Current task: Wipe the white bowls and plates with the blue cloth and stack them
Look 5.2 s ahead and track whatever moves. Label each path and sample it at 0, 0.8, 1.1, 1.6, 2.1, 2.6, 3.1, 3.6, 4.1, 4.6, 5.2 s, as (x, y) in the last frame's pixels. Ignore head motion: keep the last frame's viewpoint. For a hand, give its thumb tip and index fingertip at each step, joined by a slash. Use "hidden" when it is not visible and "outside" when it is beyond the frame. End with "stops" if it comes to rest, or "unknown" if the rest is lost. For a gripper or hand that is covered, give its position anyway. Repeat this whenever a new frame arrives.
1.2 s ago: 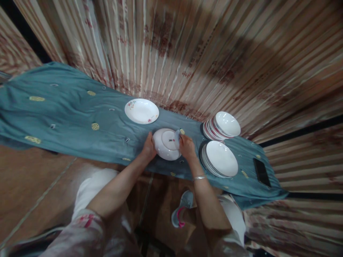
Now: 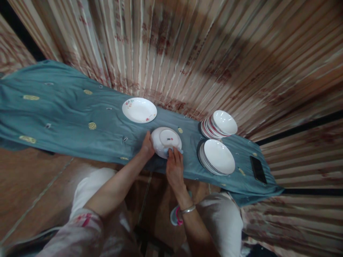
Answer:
small blue cloth: (173, 152) (154, 142) (153, 137) (160, 129) (171, 131) (179, 137) (178, 148) (172, 154) (163, 152) (156, 141) (151, 134)
right hand: (171, 159)/(168, 149) (157, 145)/(153, 138) (157, 136)/(153, 133) (164, 128)/(161, 130) (173, 132)/(170, 130) (181, 140)/(179, 138) (178, 153)/(177, 148) (170, 163)/(172, 153) (165, 163)/(161, 150) (156, 148)/(150, 143) (154, 131)/(151, 133)

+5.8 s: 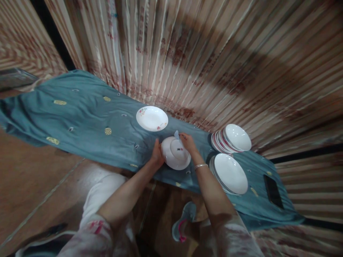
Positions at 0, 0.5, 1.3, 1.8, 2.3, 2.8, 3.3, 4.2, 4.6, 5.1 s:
white floral plate: (176, 153) (176, 153) (176, 152) (176, 152) (176, 151) (176, 150) (178, 149) (191, 140) (202, 144) (235, 166)
small blue cloth: (177, 136) (187, 144) (188, 158) (182, 164) (170, 159) (168, 154) (174, 161) (199, 147) (215, 162) hidden
left hand: (158, 139)/(169, 138) (158, 139)/(169, 139) (158, 139)/(170, 137) (159, 139)/(171, 138) (159, 139)/(171, 138) (160, 139)/(172, 138) (163, 138)/(175, 137) (175, 142)/(176, 143) (180, 145)/(179, 143) (215, 168)/(216, 158)
right hand: (181, 136)/(176, 136) (190, 144)/(186, 142) (189, 163)/(190, 156) (180, 172)/(183, 161) (172, 170)/(167, 158) (174, 161)/(168, 151) (172, 164)/(177, 153) (195, 149)/(195, 144) (220, 151)/(218, 156) unknown

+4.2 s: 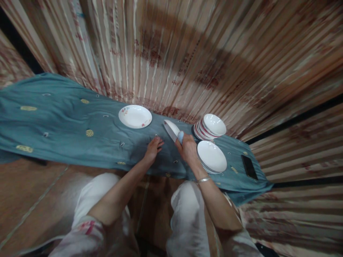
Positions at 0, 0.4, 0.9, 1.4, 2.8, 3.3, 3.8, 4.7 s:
white floral plate: (173, 132) (183, 134) (213, 148) (215, 156) stops
white floral plate: (135, 116) (135, 116) (135, 116) (135, 116) (134, 117) (142, 127) (163, 145) (164, 143)
small blue cloth: (181, 137) (196, 148) hidden hidden (144, 135) (152, 144) (174, 166) (166, 143)
left hand: (159, 136)/(161, 137) (164, 138)/(164, 137) (197, 153)/(196, 144) (202, 154)/(202, 147) (142, 143)/(141, 140) (138, 140)/(139, 140) (151, 146)/(151, 144) (152, 143)/(150, 139)
right hand: (178, 139)/(178, 135) (198, 138)/(198, 142) unknown

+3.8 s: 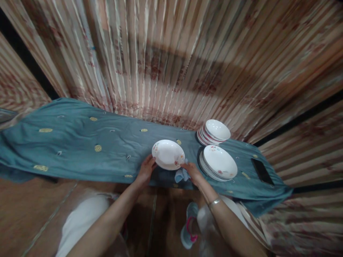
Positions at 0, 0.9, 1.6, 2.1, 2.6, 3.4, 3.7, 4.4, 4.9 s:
small blue cloth: (182, 175) (171, 153) (168, 144) (154, 147) (163, 156) (177, 149) (173, 142) (155, 148) (161, 159)
right hand: (178, 162)/(180, 167) (174, 159)/(170, 158) (171, 148)/(167, 141) (159, 152)/(152, 146) (164, 160)/(158, 161) (178, 153)/(176, 154) (172, 148)/(169, 142) (158, 154)/(152, 149) (163, 161)/(159, 163)

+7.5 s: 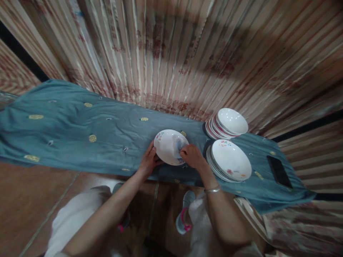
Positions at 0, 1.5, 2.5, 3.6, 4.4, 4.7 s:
small blue cloth: (180, 148) (157, 136) (159, 153) (183, 160) (183, 143) (178, 138)
right hand: (181, 152)/(180, 156) (158, 144)/(153, 136) (163, 160)/(155, 159) (187, 166)/(183, 167) (186, 146)/(181, 146) (183, 142)/(178, 141)

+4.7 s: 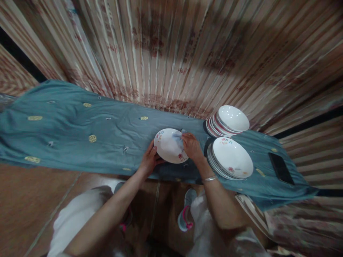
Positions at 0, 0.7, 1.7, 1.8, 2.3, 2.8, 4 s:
small blue cloth: (178, 136) (164, 138) (173, 152) (175, 151) (176, 141) (168, 134) (183, 157)
right hand: (183, 140)/(178, 139) (166, 145)/(162, 138) (180, 159)/(174, 160) (182, 158)/(175, 158) (180, 147)/(174, 146) (169, 143)/(163, 137) (188, 154)/(182, 156)

